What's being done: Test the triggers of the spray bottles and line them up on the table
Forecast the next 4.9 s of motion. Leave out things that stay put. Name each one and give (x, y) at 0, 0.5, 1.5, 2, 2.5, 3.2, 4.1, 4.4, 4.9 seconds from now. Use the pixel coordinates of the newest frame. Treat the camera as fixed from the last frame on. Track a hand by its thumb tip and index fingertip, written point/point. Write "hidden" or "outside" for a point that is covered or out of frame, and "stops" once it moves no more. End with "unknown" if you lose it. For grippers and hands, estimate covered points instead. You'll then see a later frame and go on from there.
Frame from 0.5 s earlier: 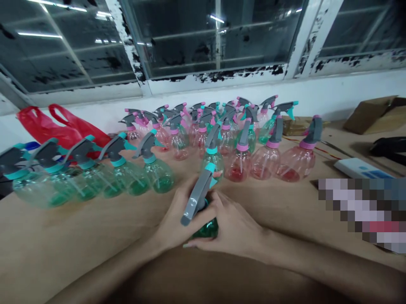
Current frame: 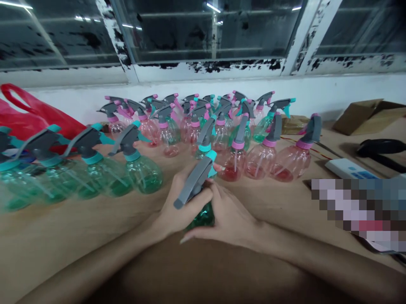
green spray bottle with grey and teal trigger: (200, 201) (196, 200) (185, 199) (183, 199) stops
right hand: (183, 243)/(195, 188) (225, 212)/(219, 197) (228, 211)/(220, 193) (227, 209)/(220, 187) (228, 210)/(220, 188) (227, 210)/(220, 195) stops

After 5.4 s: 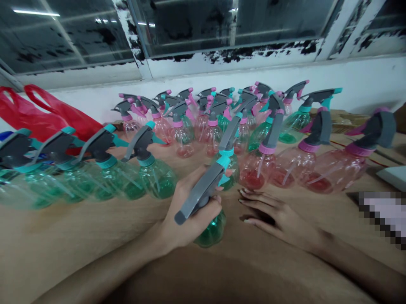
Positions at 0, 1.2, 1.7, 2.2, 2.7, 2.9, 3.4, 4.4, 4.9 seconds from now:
left hand: (216, 199)/(226, 191) (215, 202)/(230, 178) (217, 200)/(227, 189) (217, 198)/(233, 186) (219, 194)/(230, 179) (220, 195)/(232, 176) (222, 194)/(232, 173) (222, 194)/(229, 178) (222, 193)/(228, 177)

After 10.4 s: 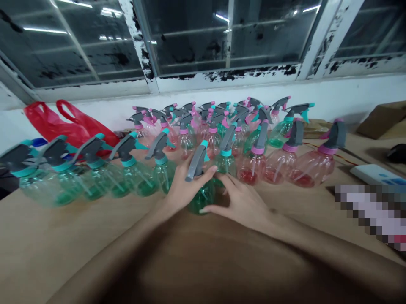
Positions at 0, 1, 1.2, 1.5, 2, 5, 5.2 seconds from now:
green spray bottle with grey and teal trigger: (200, 184) (195, 168) (193, 164) stops
green spray bottle with grey and teal trigger: (226, 160) (226, 160) (226, 160) (223, 162) (223, 162) (229, 198) (229, 196)
left hand: (215, 168)/(210, 163) (181, 224)/(187, 210) (204, 193)/(204, 180) (224, 173)/(212, 156) (233, 167)/(212, 156) (238, 184)/(243, 181) (238, 184)/(244, 177)
right hand: (205, 209)/(211, 178) (196, 179)/(204, 157) (224, 188)/(225, 179) (256, 205)/(255, 200) (248, 188)/(249, 182) (249, 219)/(241, 201) (249, 219)/(241, 201)

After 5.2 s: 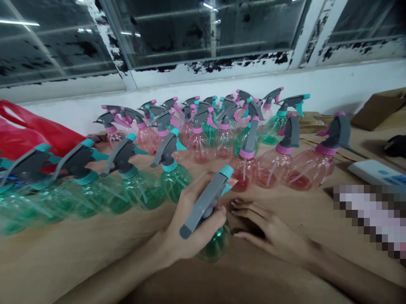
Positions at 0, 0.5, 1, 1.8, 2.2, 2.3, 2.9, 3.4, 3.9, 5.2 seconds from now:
left hand: (222, 208)/(230, 197) (222, 210)/(233, 201) (223, 209)/(233, 199) (223, 211)/(237, 201) (222, 212)/(236, 201) (221, 212)/(236, 200) (225, 210)/(242, 193) (221, 206)/(234, 194) (222, 206)/(230, 200) (221, 205)/(230, 205)

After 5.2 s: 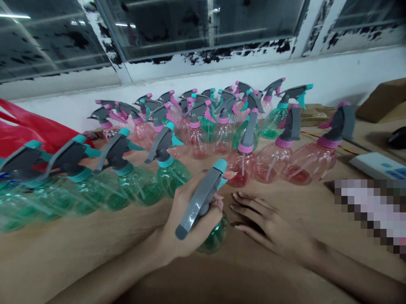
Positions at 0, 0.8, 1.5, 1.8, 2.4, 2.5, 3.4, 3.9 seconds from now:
left hand: (218, 201)/(227, 201) (217, 196)/(221, 192) (218, 197)/(225, 193) (217, 196)/(224, 191) (218, 197)/(224, 194) (218, 196)/(224, 193) (217, 197)/(223, 195) (218, 196)/(222, 192)

